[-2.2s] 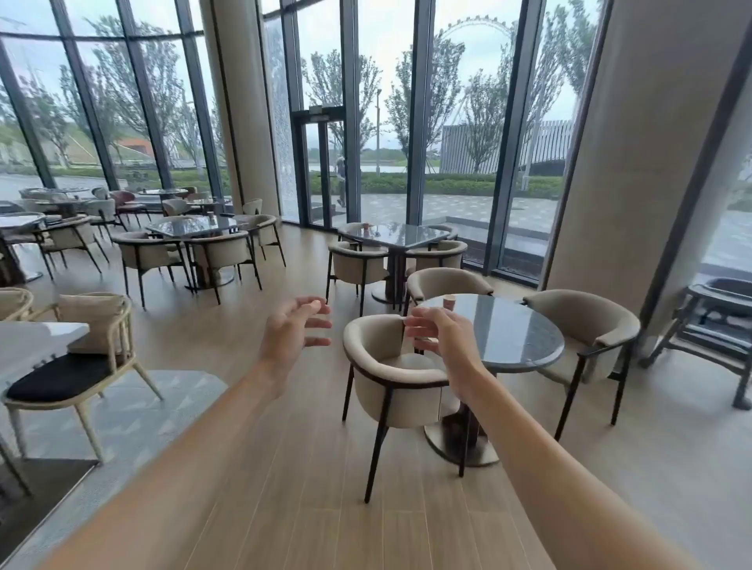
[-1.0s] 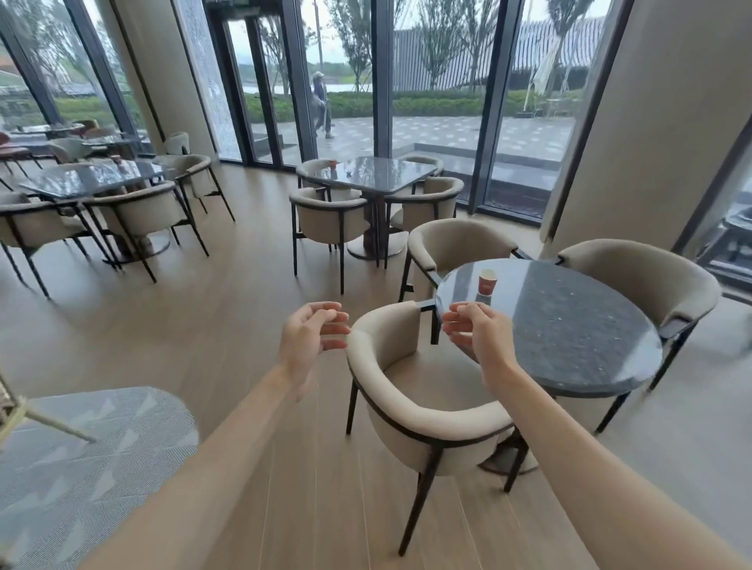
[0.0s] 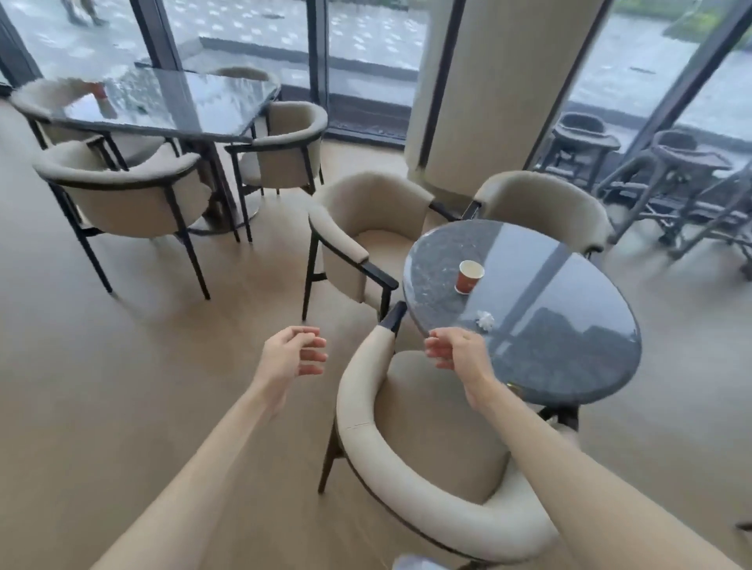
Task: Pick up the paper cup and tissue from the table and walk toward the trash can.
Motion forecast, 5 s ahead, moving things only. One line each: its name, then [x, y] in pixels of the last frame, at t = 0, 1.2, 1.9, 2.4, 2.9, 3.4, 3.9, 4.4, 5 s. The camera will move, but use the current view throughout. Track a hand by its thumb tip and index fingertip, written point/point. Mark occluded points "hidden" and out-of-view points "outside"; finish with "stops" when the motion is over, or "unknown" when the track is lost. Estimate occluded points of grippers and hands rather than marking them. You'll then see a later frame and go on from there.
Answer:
red paper cup: [469, 277] [474, 278] [460, 291] [366, 250] outside outside outside outside outside
crumpled white tissue: [485, 321] [485, 321] [450, 330] [394, 247] [74, 219] outside outside outside outside
left hand: [309, 340]/[320, 338] [471, 272]/[479, 262] [458, 280]/[466, 268] [365, 236]/[362, 221] outside outside outside outside outside
right hand: [440, 338]/[428, 338] [475, 315]/[486, 315] [446, 323]/[447, 324] [388, 235]/[382, 244] [50, 223]/[56, 226] outside outside outside outside

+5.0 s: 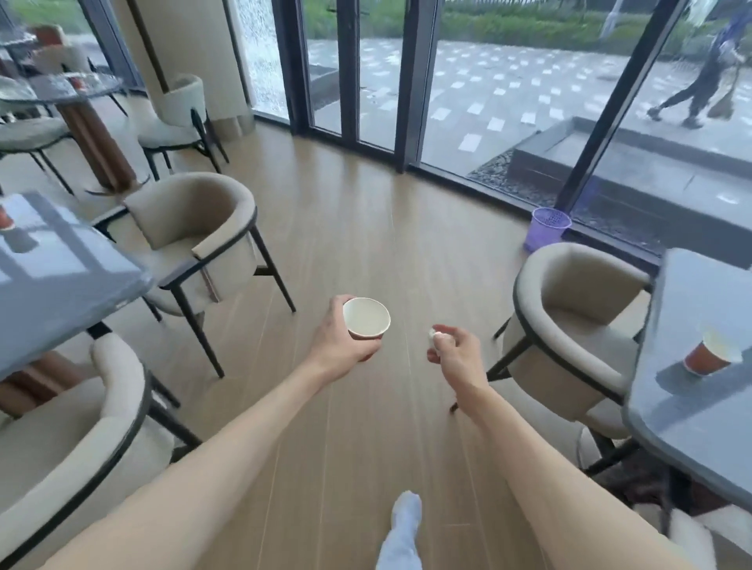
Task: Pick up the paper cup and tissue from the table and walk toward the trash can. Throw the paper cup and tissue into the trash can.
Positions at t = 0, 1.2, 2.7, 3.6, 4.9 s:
red paper cup: [365, 323] [478, 128] [577, 154] [548, 220] hidden
crumpled white tissue: [437, 340] [505, 142] [587, 162] [553, 221] hidden
left hand: [378, 344]/[359, 305] [481, 132]/[479, 124] [579, 155]/[577, 152] [544, 219]/[544, 218] [479, 41]/[478, 44]
right hand: [435, 337]/[430, 332] [502, 142]/[505, 144] [586, 164]/[587, 161] [554, 221]/[553, 224] [482, 44]/[479, 47]

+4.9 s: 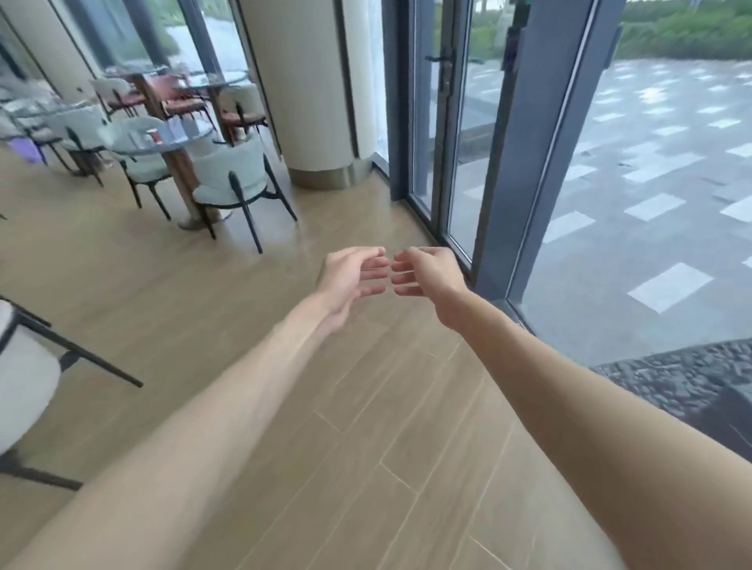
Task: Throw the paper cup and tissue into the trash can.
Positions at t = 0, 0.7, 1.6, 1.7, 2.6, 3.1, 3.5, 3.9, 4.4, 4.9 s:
left hand: [373, 255]/[383, 257] [278, 191]/[284, 196] [218, 135]/[223, 140] [213, 130]/[216, 136] [153, 125]/[154, 127] [130, 109]/[132, 110] [129, 111]/[131, 113] [137, 123]/[139, 123] [148, 136]/[152, 136] [156, 129]/[160, 129]
right hand: [401, 258]/[390, 263] [317, 190]/[313, 195] [252, 131]/[249, 134] [248, 130]/[246, 135] [182, 116]/[181, 119] [154, 105]/[153, 107] [150, 109]/[152, 110] [142, 120]/[150, 118] [148, 133]/[148, 130] [157, 126]/[164, 122]

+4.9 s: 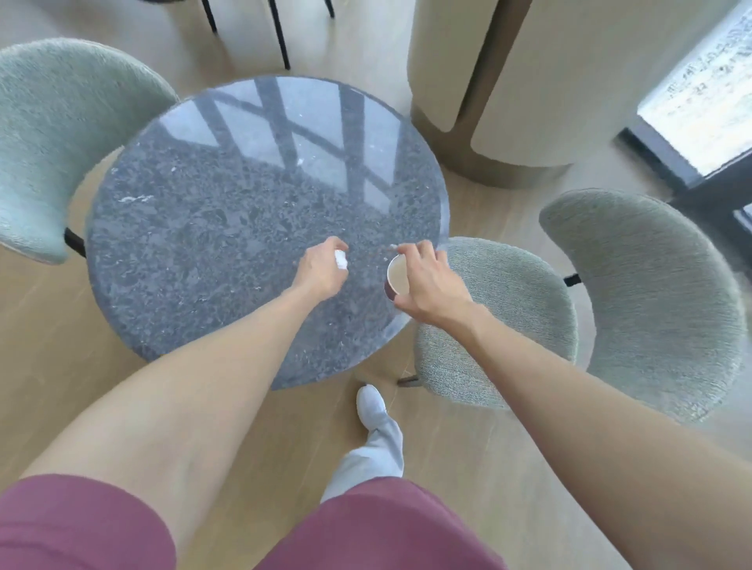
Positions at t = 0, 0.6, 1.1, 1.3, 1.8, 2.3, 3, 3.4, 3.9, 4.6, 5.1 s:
red paper cup: [398, 277] outside outside outside outside hidden hidden hidden hidden hidden hidden
crumpled white tissue: [341, 259] outside outside outside outside hidden hidden hidden hidden hidden hidden
left hand: [340, 267]/[342, 249] outside outside outside outside unknown
right hand: [401, 293]/[402, 249] outside outside outside outside unknown

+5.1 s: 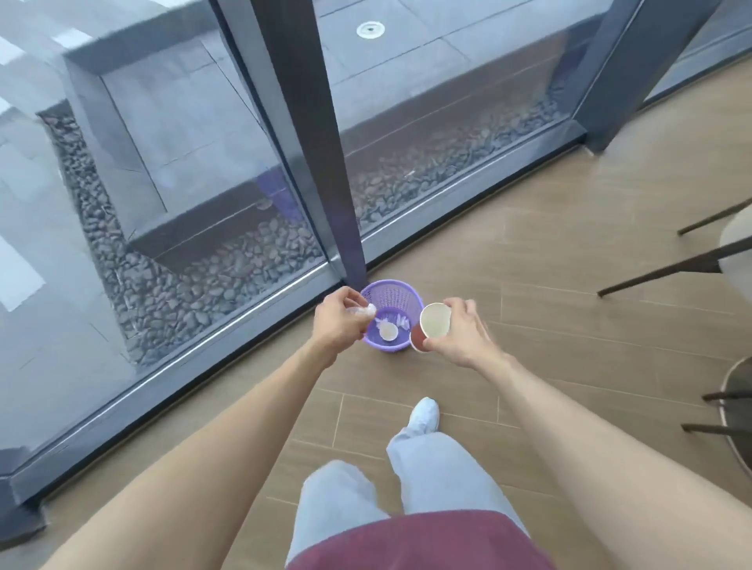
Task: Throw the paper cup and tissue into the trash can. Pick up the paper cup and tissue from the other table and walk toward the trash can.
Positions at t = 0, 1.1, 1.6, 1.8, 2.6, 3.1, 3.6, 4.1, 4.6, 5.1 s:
red paper cup: [431, 326] [391, 328] [388, 329] [389, 331] [389, 331] [389, 331] [389, 331] hidden hidden hidden
crumpled white tissue: [365, 311] [376, 327] [381, 320] [381, 321] [381, 321] [381, 321] [381, 321] hidden hidden hidden
left hand: [375, 310]/[368, 308] [380, 318]/[377, 319] [381, 317]/[377, 315] [377, 320]/[377, 313] [400, 243]/[404, 245] [462, 153]/[483, 151] [596, 315]/[629, 315] unknown
right hand: [418, 341]/[447, 305] [384, 333]/[400, 323] [387, 338]/[400, 326] [393, 338]/[399, 329] [420, 252]/[421, 248] [487, 149]/[488, 148] [649, 310]/[642, 295] unknown

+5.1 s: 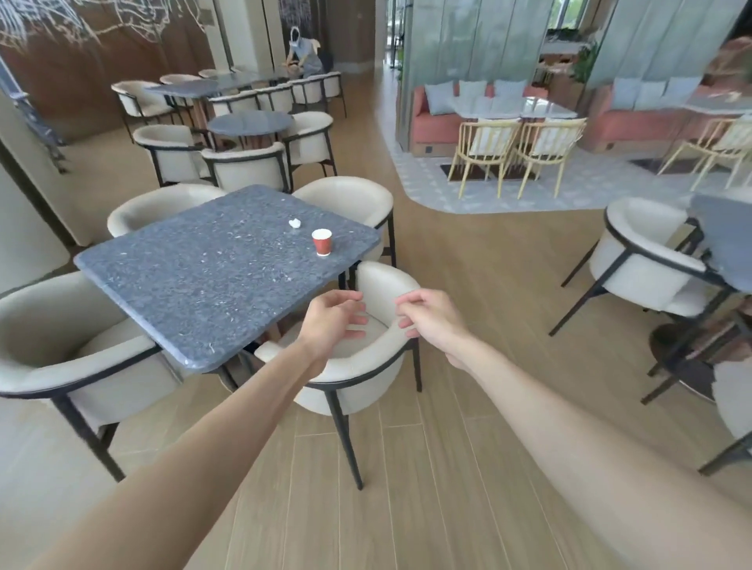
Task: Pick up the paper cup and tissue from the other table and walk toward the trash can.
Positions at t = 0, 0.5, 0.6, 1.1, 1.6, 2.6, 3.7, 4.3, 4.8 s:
red paper cup: [322, 242] [322, 242] [322, 242] [322, 242] [322, 242] [330, 244] [309, 242] [326, 244] [389, 254]
crumpled white tissue: [295, 223] [295, 223] [295, 223] [295, 223] [295, 223] [295, 223] [297, 226] [317, 227] [384, 222]
left hand: [356, 305]/[361, 299] [434, 228]/[438, 225] [434, 217]/[436, 215] [444, 200]/[444, 202] [428, 174]/[430, 174] [332, 211]/[319, 214] [310, 209]/[304, 224] [327, 208]/[323, 220] [399, 212]/[395, 222]
right hand: [400, 310]/[393, 306] [481, 240]/[473, 240] [485, 222]/[478, 222] [470, 206]/[465, 205] [451, 176]/[447, 176] [342, 184]/[338, 187] [305, 223]/[291, 226] [320, 222]/[320, 229] [389, 223]/[390, 223]

